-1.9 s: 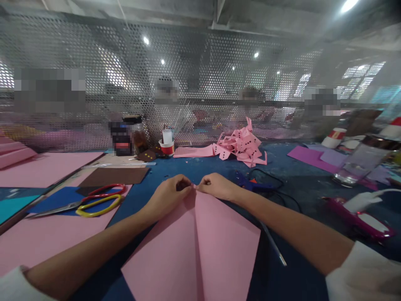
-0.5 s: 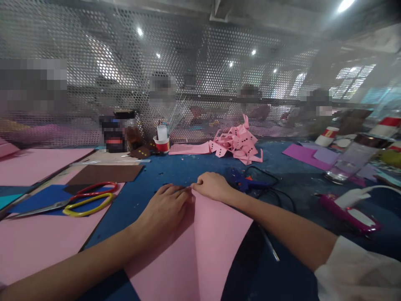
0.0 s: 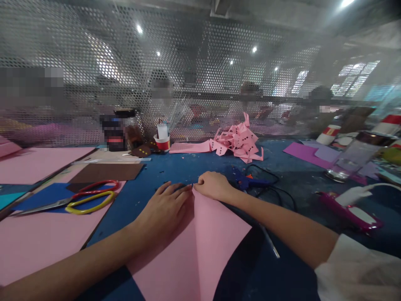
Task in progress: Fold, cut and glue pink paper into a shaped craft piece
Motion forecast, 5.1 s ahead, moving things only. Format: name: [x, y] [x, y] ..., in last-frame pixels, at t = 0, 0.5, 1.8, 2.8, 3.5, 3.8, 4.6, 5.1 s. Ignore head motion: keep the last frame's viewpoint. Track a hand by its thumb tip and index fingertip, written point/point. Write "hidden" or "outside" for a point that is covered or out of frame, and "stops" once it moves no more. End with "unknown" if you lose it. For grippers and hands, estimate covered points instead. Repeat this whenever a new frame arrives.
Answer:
left hand: [186, 201]/[193, 193] [186, 210]/[193, 200] [187, 217]/[194, 204] [187, 218]/[195, 204] [191, 222]/[196, 205] [191, 222]/[196, 205] [192, 221]/[198, 203] [191, 219]/[199, 202]
right hand: [196, 185]/[200, 190] [197, 186]/[205, 193] [202, 190]/[207, 196] [203, 189]/[210, 195] [204, 191]/[212, 197] [206, 192]/[213, 198] [208, 191]/[213, 197] [209, 190]/[213, 195]

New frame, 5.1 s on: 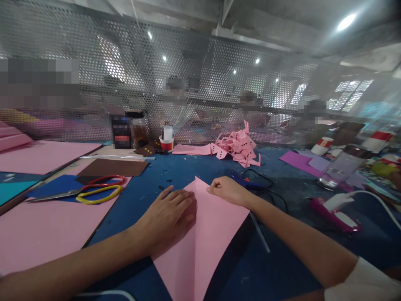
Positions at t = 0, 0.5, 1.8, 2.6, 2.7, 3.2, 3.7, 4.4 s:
creased pink paper square with a slit corner: [195, 232] [196, 230] [193, 232] [195, 245] stops
left hand: [191, 214]/[199, 200] [192, 216]/[200, 201] [187, 191]/[186, 174] [194, 200]/[195, 199] [194, 201]/[195, 201] [193, 202]/[194, 200] [192, 205]/[193, 202] [191, 206]/[194, 203]
right hand: [209, 189]/[213, 195] [210, 188]/[213, 193] [203, 186]/[206, 189] [194, 201]/[196, 201] [195, 200]/[195, 201] [197, 200]/[193, 201] [197, 202]/[193, 203] [196, 202]/[192, 204]

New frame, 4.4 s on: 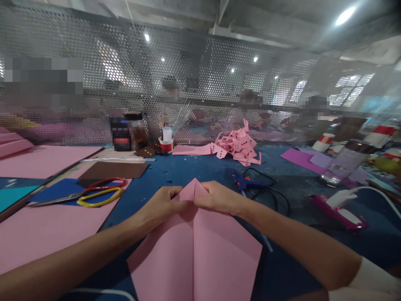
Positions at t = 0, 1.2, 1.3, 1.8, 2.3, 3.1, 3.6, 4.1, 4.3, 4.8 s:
creased pink paper square with a slit corner: [194, 247] [193, 247] [193, 247] [192, 247] [192, 247] [196, 241] [206, 179] [198, 185] [195, 197] [197, 188]
left hand: [191, 207]/[194, 204] [189, 208]/[189, 206] [189, 208]/[188, 207] [188, 208]/[189, 206] [188, 208]/[189, 206] [192, 196]/[187, 196] [185, 177]/[190, 178] [182, 180]/[180, 181] [180, 184]/[178, 185] [169, 166]/[168, 167]
right hand: [197, 203]/[193, 205] [196, 204]/[190, 205] [196, 204]/[190, 204] [195, 204]/[190, 204] [193, 203]/[188, 203] [197, 192]/[198, 193] [227, 154]/[227, 157] [231, 144]/[237, 133] [212, 165]/[214, 149] [216, 162]/[218, 163]

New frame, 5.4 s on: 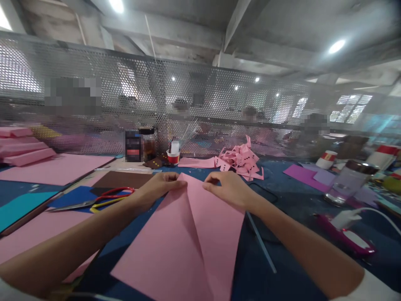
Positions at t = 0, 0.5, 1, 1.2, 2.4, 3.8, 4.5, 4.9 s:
creased pink paper square with a slit corner: [192, 238] [202, 231] [201, 237] [201, 240] [198, 242] stops
left hand: [190, 183]/[185, 187] [199, 187]/[195, 191] [195, 189]/[195, 193] [193, 190]/[195, 193] [192, 192]/[194, 196] [189, 194]/[191, 196] [190, 193]/[191, 195] [192, 192]/[193, 195]
right hand: [206, 185]/[206, 188] [199, 182]/[198, 181] [198, 187]/[197, 187] [199, 188]/[197, 189] [199, 192]/[197, 191] stops

